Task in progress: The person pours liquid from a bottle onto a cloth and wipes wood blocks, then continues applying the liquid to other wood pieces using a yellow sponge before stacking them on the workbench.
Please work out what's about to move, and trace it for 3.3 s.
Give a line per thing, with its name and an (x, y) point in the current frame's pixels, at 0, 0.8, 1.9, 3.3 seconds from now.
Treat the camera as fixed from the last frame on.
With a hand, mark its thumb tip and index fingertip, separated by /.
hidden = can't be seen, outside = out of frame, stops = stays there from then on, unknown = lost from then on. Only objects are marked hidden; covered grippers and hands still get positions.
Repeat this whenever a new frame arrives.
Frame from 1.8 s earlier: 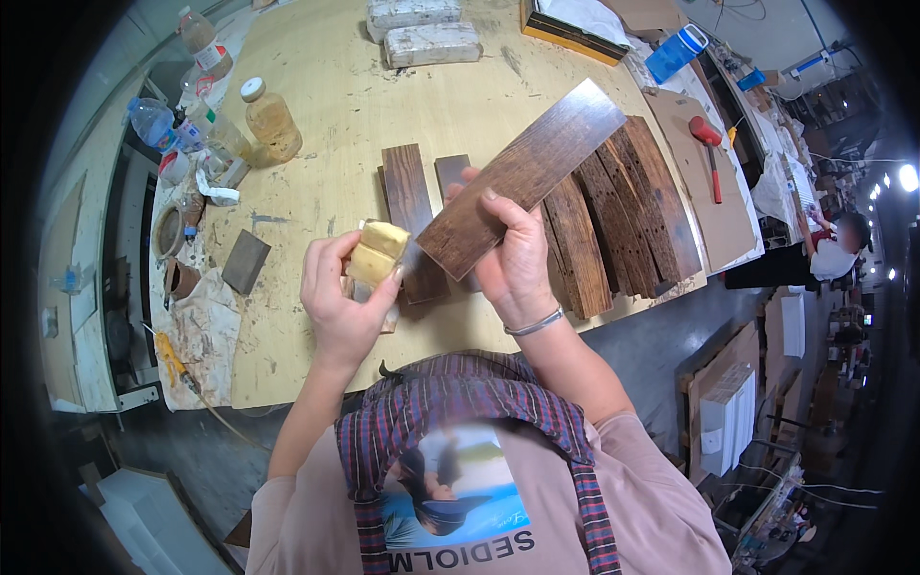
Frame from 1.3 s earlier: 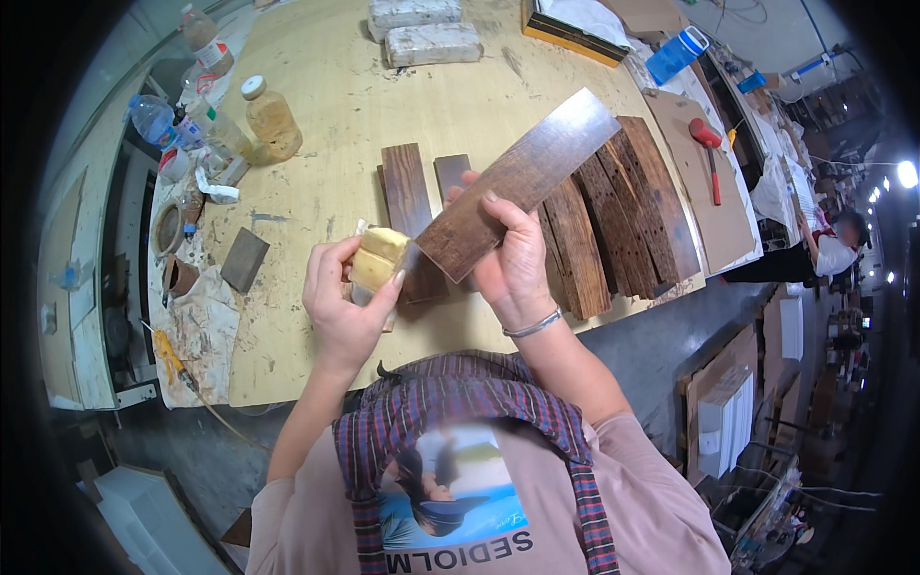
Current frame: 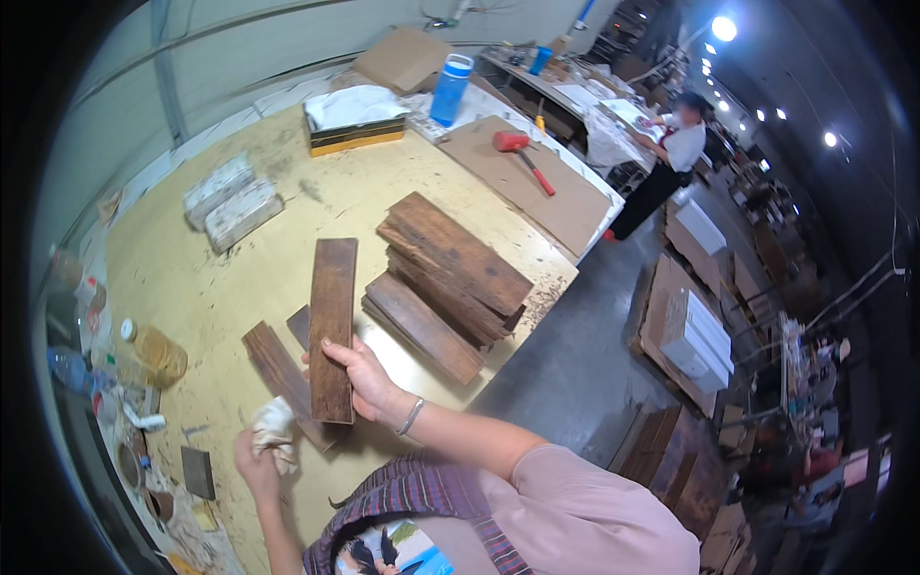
yellow sponge: (204, 515) (204, 515) (204, 515) (226, 405)
stained white cloth: (273, 433) (312, 457) (231, 385) (289, 458)
dark wood plank: (332, 331) (399, 320) (419, 329) (419, 329)
dark wood plank with striped grain: (283, 377) (283, 377) (309, 438) (286, 383)
left hand: (270, 451)/(262, 426) (296, 469)/(296, 452) (228, 404)/(225, 383) (261, 410)/(229, 387)
right hand: (324, 343)/(318, 336) (416, 355)/(426, 309) (305, 432)/(293, 420) (299, 382)/(284, 368)

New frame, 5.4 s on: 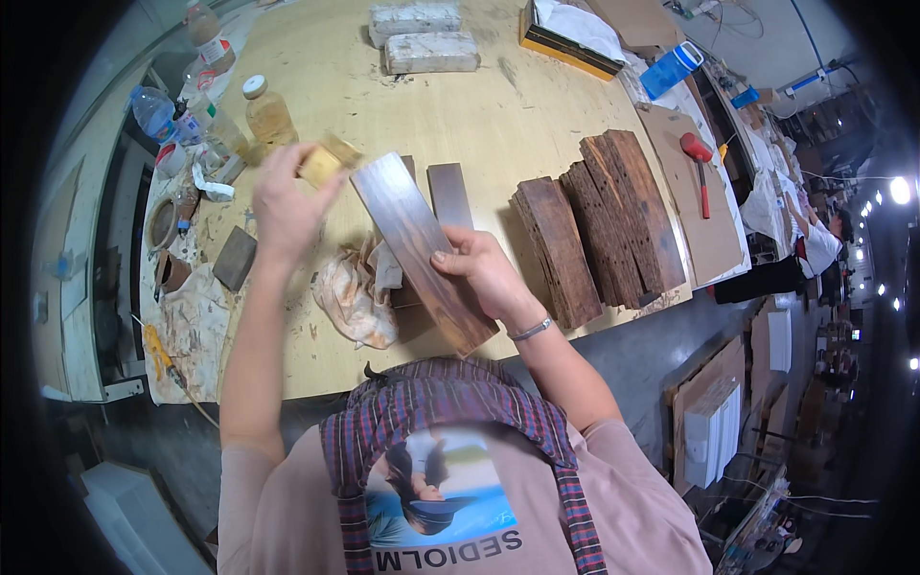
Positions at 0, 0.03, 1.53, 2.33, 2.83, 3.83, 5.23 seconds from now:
yellow sponge: (328, 161) (315, 157) (213, 253) (202, 312) stops
stained white cloth: (356, 292) (356, 292) (356, 292) (381, 190) (434, 251) (454, 276) (364, 208)
dark wood plank with striped grain: (424, 253) (423, 255) (453, 256) (450, 223) (466, 205) (490, 167) (501, 252)
left hand: (344, 185)/(319, 157) (332, 177)/(308, 152) (229, 260)/(210, 250) (351, 215)/(375, 188) (414, 284)/(423, 268) (426, 287)/(452, 283) (347, 204)/(355, 186)
right hand: (433, 254)/(418, 235) (434, 257)/(419, 237) (469, 242)/(453, 248) (450, 227)/(458, 216) (468, 214)/(470, 203) (491, 184)/(491, 172) (487, 257)/(505, 229)

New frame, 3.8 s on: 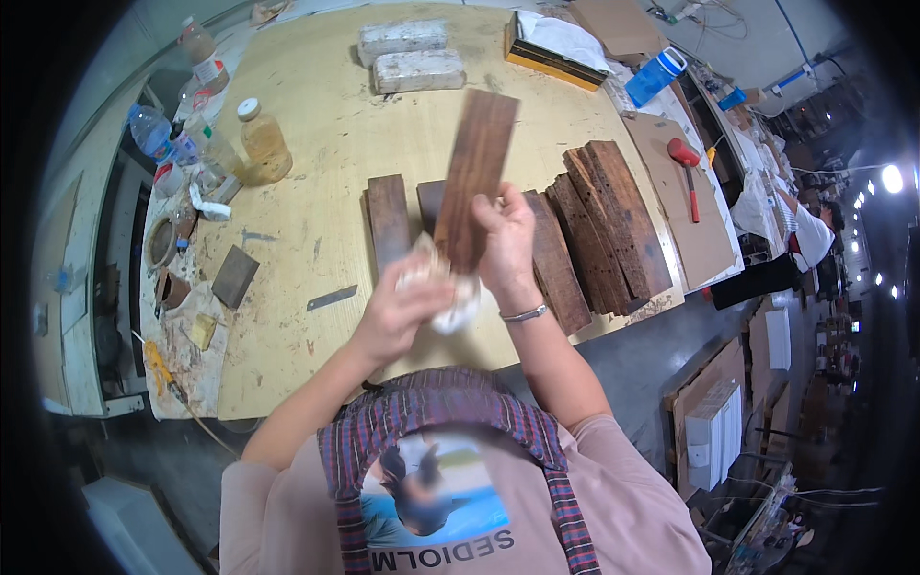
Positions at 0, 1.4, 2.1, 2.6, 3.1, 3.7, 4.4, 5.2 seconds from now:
yellow sponge: (201, 331) (201, 331) (201, 331) (201, 331) (201, 331) (199, 331) (378, 288) (334, 277)
stained white cloth: (443, 290) (355, 226) (345, 270) (393, 198) (383, 322) (315, 306) stops
dark wood plank with striped grain: (474, 183) (488, 265) (549, 257) stops
dark wood plank: (430, 204) (430, 204) (446, 236) (430, 287) (454, 206) (462, 210) (478, 199) (443, 221)
left hand: (417, 302)/(442, 297) (339, 222)/(346, 205) (328, 270)/(332, 252) (372, 214)/(380, 184) (381, 320)/(388, 301) (208, 331)/(192, 318) (396, 306)/(375, 266) (359, 299)/(335, 261)
right hand: (476, 199)/(476, 188) (475, 270)/(492, 243) (446, 264)/(462, 251) (441, 267)/(405, 265) (485, 196)/(437, 205) (460, 233)/(454, 205) (447, 209)/(473, 166) (438, 219)/(422, 209)

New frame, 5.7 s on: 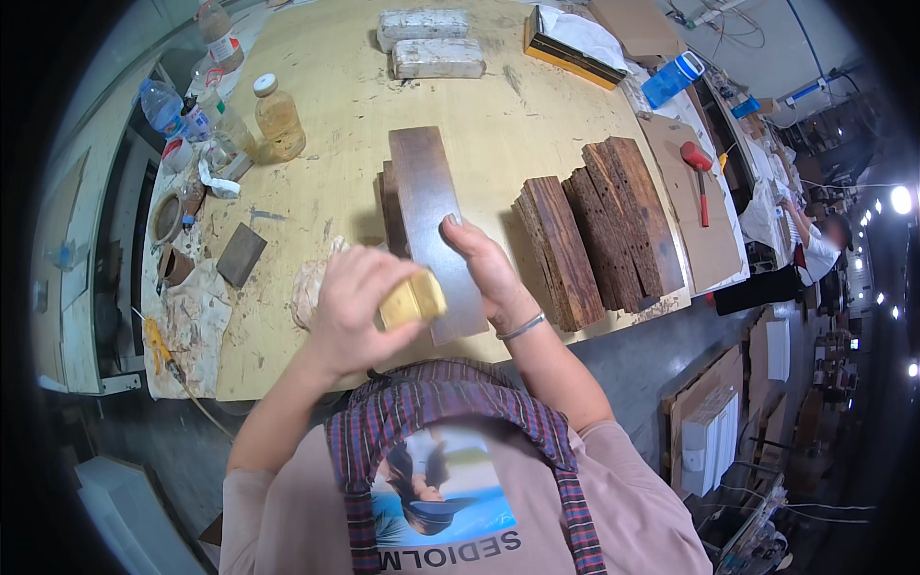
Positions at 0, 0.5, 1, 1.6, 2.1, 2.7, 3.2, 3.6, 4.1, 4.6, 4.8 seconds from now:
yellow sponge: (411, 300) (323, 159) (309, 176) (436, 217) (342, 178) (216, 282) (219, 288) (219, 288) hidden hidden hidden
stained white cloth: (312, 287) (312, 287) (312, 287) (312, 287) (312, 287) (312, 287) (351, 269) (449, 255) (399, 201) (540, 314) (429, 178)
dark wood plank: (437, 233) (415, 260) (452, 237) (445, 253) (436, 264) (561, 234) (567, 257) stops
dark wood plank: (392, 213) (392, 213) (392, 213) (392, 213) (392, 213) (392, 213) (401, 227) (409, 225) (423, 233) (495, 200) (428, 281)
left hand: (408, 303)/(402, 258) (340, 172)/(322, 140) (321, 187)/(311, 170) (439, 237)/(427, 198) (362, 186)/(354, 170) (225, 285)/(207, 273) (338, 291)/(341, 264) (405, 272)/(424, 242) (362, 202)/(368, 181) (444, 262)/(462, 226) (375, 157)/(380, 141)
right hand: (442, 217)/(416, 220) (423, 278)/(407, 260) (464, 232)/(448, 213) (444, 220)/(405, 250) (464, 230)/(389, 280) (552, 239)/(581, 222) (396, 266)/(436, 239) (422, 289)/(439, 257) (407, 301)/(416, 264) (445, 247)/(439, 221) (438, 241)/(406, 245)

